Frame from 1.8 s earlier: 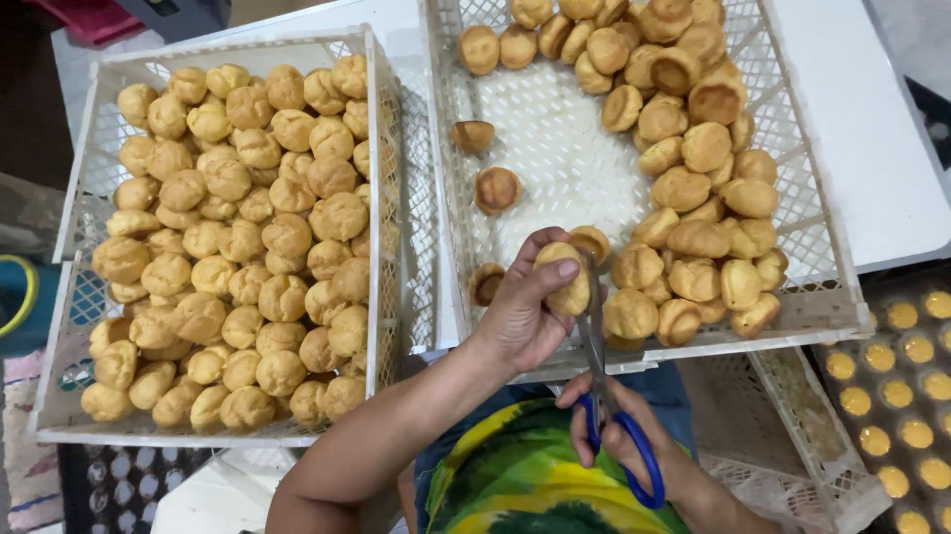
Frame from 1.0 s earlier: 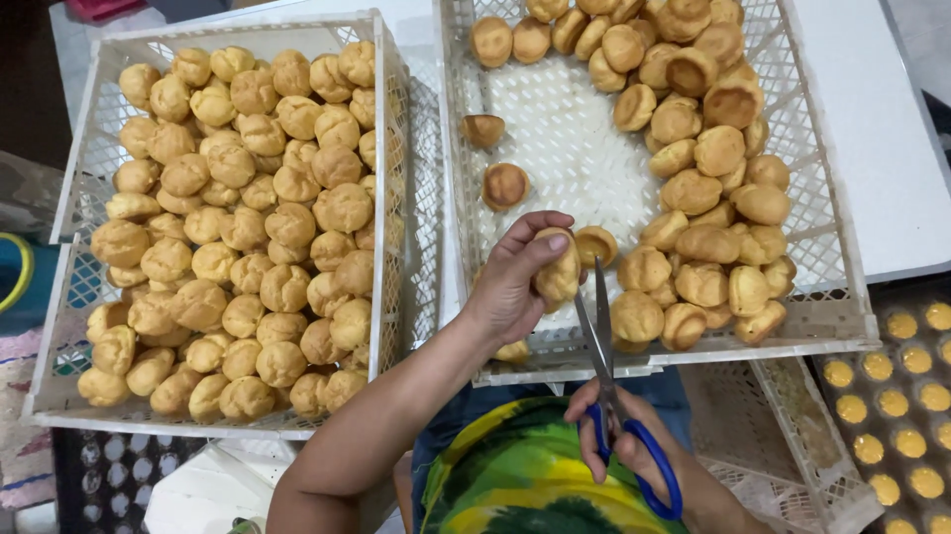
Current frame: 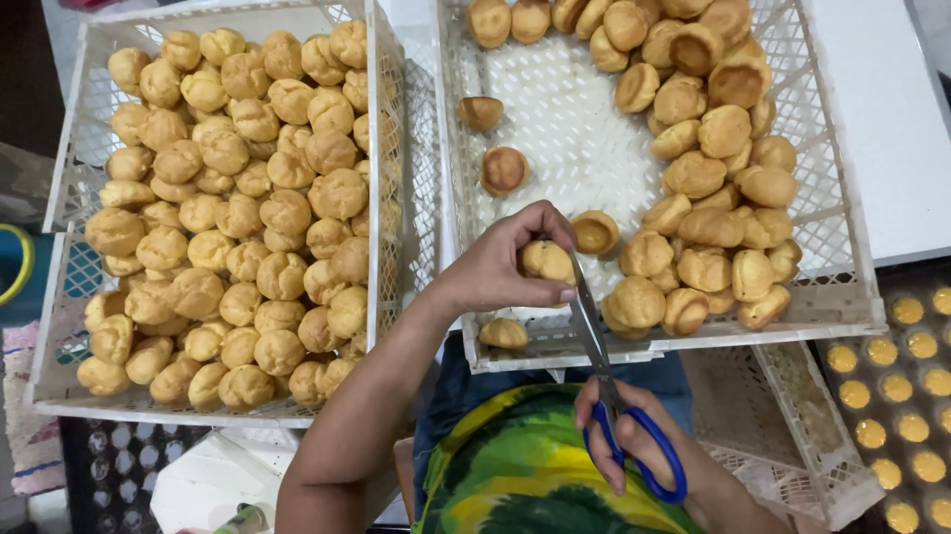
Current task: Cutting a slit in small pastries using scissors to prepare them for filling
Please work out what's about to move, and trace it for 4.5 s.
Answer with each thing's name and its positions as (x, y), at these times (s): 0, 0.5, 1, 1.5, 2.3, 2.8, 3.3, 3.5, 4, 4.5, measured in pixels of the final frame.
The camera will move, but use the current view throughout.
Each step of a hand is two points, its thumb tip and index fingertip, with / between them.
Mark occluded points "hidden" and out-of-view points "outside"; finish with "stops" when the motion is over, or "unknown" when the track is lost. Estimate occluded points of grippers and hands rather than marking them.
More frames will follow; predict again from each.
blue-handled scissors: (603, 377) (620, 360) (617, 363) (621, 365) (630, 363) (618, 376) (742, 403) outside (847, 101) (897, 99)
white plastic crate, partly filled with pastries: (643, 145) (643, 145) (643, 145) (643, 145) (643, 145) (643, 145) (643, 145) (643, 145) (646, 164) (653, 171)
golden puff pastry: (548, 264) (526, 230) (536, 217) (439, 140) (226, 137) hidden hidden hidden (245, 202) (245, 202)
left hand: (571, 293)/(566, 247) (535, 206)/(546, 194) (526, 202)/(557, 197) (397, 113)/(451, 122) (248, 126)/(208, 120) (278, 162)/(225, 142) (652, 79)/(678, 12) (672, 97)/(731, 44) (529, 204)/(523, 181) (494, 243)/(498, 206)
right hand: (620, 424)/(579, 425) (656, 395)/(597, 413) (640, 391)/(589, 409) (642, 394)/(594, 410) (642, 397)/(601, 406) (625, 404)/(593, 417) (731, 415)/(709, 413) (885, 292)/(920, 281) (851, 131)/(869, 108) (899, 133)/(943, 88)

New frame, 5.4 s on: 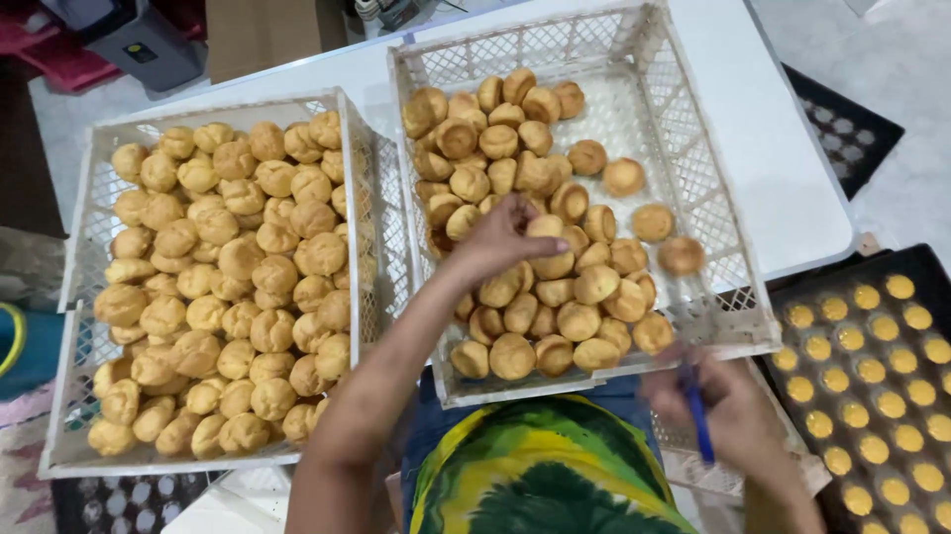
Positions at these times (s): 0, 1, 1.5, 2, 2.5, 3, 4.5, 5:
blue-handled scissors: (691, 386) (540, 400) (544, 398) (553, 392) (552, 401) (562, 407) (619, 378) (582, 371)
golden puff pastry: (545, 233) (472, 291) (489, 303) (489, 302) (477, 317) (389, 316) hidden hidden
left hand: (560, 243)/(537, 212) (456, 272)/(464, 260) (481, 284)/(487, 268) (500, 294)/(488, 271) (502, 334)/(489, 280) (411, 330)/(394, 285) (516, 178)/(515, 156) (505, 263)/(484, 215)
right hand: (656, 397)/(657, 363) (542, 443)/(515, 411) (551, 442)/(522, 410) (556, 428)/(534, 422) (571, 425)/(533, 435) (578, 441)/(549, 438) (615, 413)/(590, 411) (575, 411)/(556, 401)

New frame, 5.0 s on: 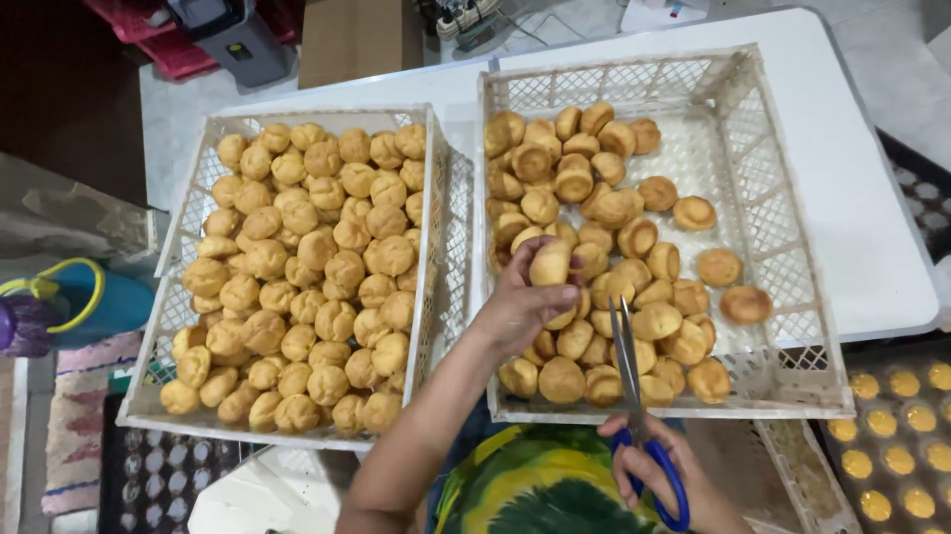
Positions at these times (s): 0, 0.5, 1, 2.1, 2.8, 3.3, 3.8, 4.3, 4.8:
blue-handled scissors: (635, 408) (596, 428) (596, 425) (601, 427) (599, 441) (585, 411) (588, 405) (605, 422) (637, 417)
golden puff pastry: (550, 266) (532, 290) (548, 317) (540, 336) (516, 337) (248, 327) (193, 309) (200, 317) (200, 317)
left hand: (573, 291)/(555, 243) (537, 282)/(530, 256) (556, 312)/(547, 289) (559, 357)/(561, 307) (537, 358)/(538, 306) (295, 323)/(252, 300) (227, 299)/(173, 295) (509, 230)/(527, 196) (558, 233)/(548, 201)
right hand: (624, 447)/(603, 434) (610, 473)/(565, 450) (607, 463)/(566, 444) (622, 457)/(574, 465) (614, 469)/(581, 477) (610, 435)/(570, 448) (609, 442)/(575, 448) (620, 457)/(583, 462) (649, 448)/(610, 448)

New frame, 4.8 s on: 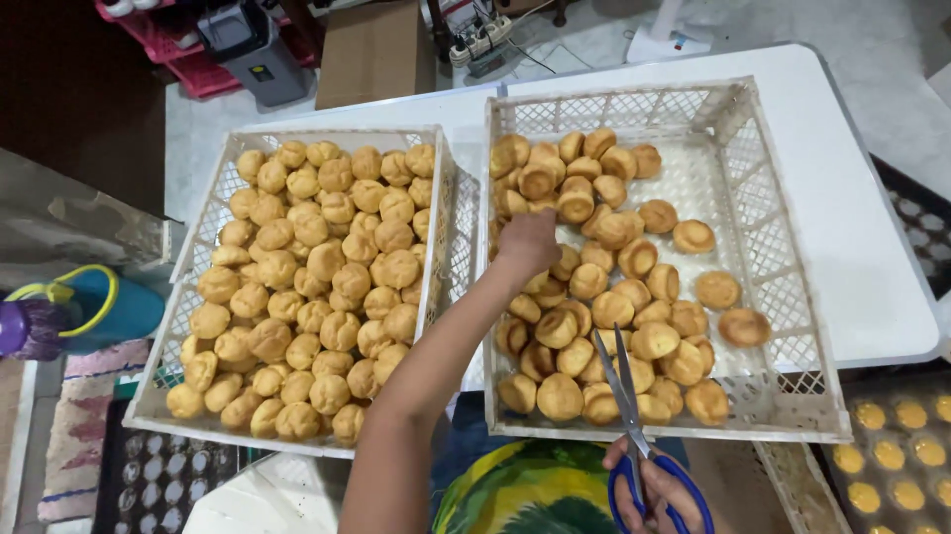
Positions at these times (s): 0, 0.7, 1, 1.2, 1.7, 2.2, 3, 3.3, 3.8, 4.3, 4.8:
blue-handled scissors: (633, 430) (592, 438) (592, 439) (590, 437) (596, 432) (598, 437) (598, 449) (594, 447) (592, 449) (586, 437) (578, 434)
golden puff pastry: hidden (543, 299) (545, 305) (543, 303) (564, 335) (561, 336) (540, 355) (538, 358) (528, 362) (294, 339) (269, 356)
left hand: (559, 249)/(550, 218) (552, 286)/(548, 273) (548, 288)/(546, 277) (545, 288)/(544, 278) (572, 324)/(563, 311) (576, 333)/(559, 310) (562, 390)/(553, 309) (556, 393)/(555, 313) (534, 394)/(553, 328) (326, 351)/(308, 325) (338, 320)/(301, 292)
right hand: (645, 461)/(607, 461) (605, 478)/(563, 460) (601, 475)/(563, 461) (598, 472)/(562, 460) (594, 464)/(566, 445) (593, 470)/(574, 462) (620, 480)/(570, 486) (615, 480)/(569, 487) (608, 481)/(577, 488) (600, 465)/(570, 476) (585, 466)/(564, 475)

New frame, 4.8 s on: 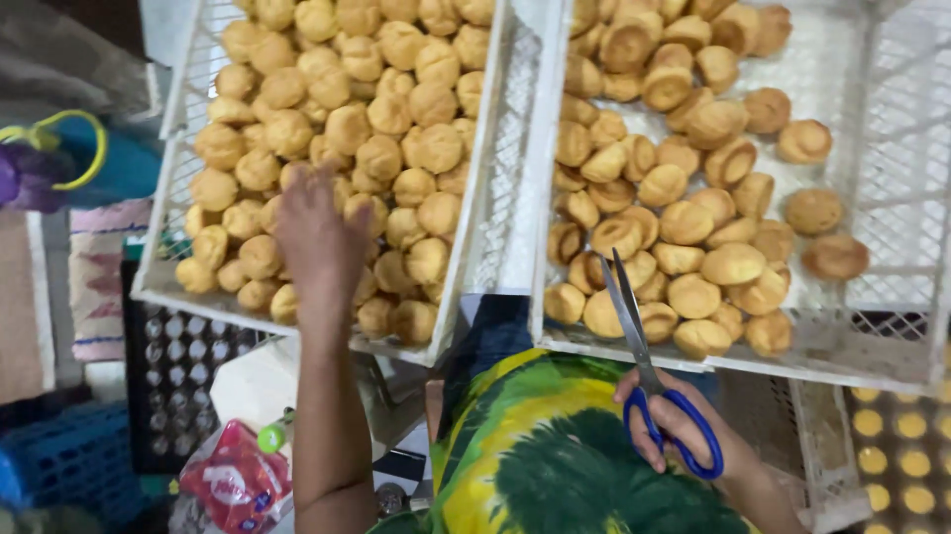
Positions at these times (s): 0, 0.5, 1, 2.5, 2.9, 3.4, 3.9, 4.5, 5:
blue-handled scissors: (643, 363) (718, 370) (676, 372) (658, 374) (669, 377) (659, 383) (673, 376) (661, 376) (722, 377)
golden puff pastry: (290, 243) (263, 257) stops
golden puff pastry: hidden hidden (637, 213) (629, 270) (619, 259) (617, 276) (402, 164) (390, 184) (382, 199)
left hand: (368, 205)/(324, 167) (610, 172)/(625, 152) (620, 212)/(613, 186) (644, 261)/(635, 244) (644, 271)/(636, 229) (641, 303)/(633, 241) (433, 170)/(410, 157) (462, 185)/(416, 147) (589, 209)/(587, 213)
right hand: (651, 399)/(618, 401) (710, 394)/(674, 385) (677, 416)/(635, 391) (656, 410)/(622, 387) (688, 422)/(630, 408) (666, 414)/(628, 411) (682, 411)/(637, 402) (663, 407)/(625, 403) (718, 413)/(677, 402)

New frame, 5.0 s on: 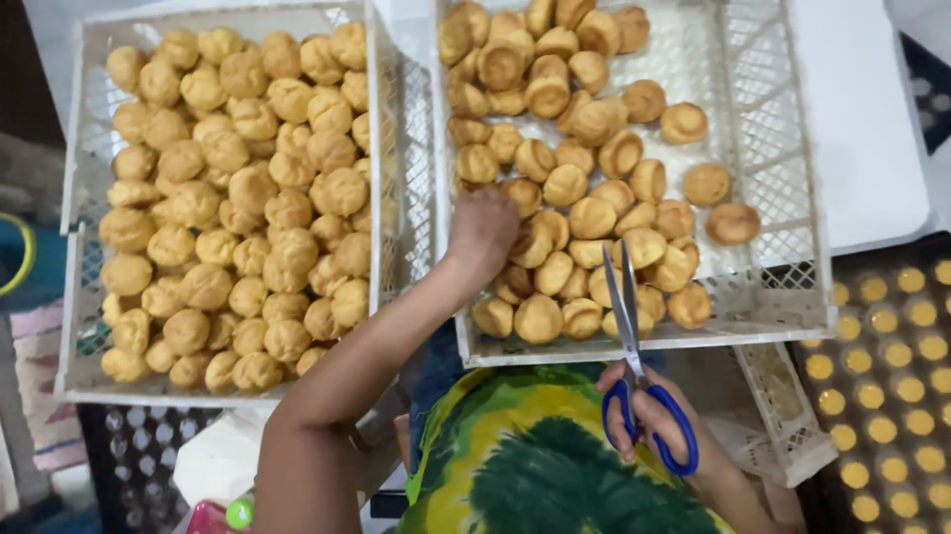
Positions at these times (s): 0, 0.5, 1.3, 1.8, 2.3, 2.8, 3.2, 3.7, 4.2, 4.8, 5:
blue-handled scissors: (633, 356) (640, 355) (620, 370) (602, 372) (607, 365) (610, 370) (605, 372) (607, 377) (592, 368) (699, 350) (716, 351)
golden puff pastry: hidden hidden (567, 228) (556, 236) (575, 267) (546, 270) (543, 291) (442, 265) (241, 222) (265, 230) (265, 230)
left hand: (505, 217)/(505, 220) (581, 176)/(572, 167) (581, 226)/(568, 197) (569, 229)/(559, 205) (593, 268)/(576, 238) (572, 307)/(559, 224) (555, 331)/(575, 241) (461, 284)/(456, 231) (274, 223)/(243, 207) (649, 260)/(650, 211) (634, 285)/(640, 231)
right hand: (633, 392)/(600, 388) (635, 394)/(608, 386) (634, 420)/(584, 391) (618, 425)/(571, 397) (605, 400)/(582, 394) (639, 410)/(581, 412) (628, 404)/(580, 413) (622, 410)/(589, 411) (594, 396)/(573, 399) (672, 367)/(654, 358) (689, 367)/(671, 359)

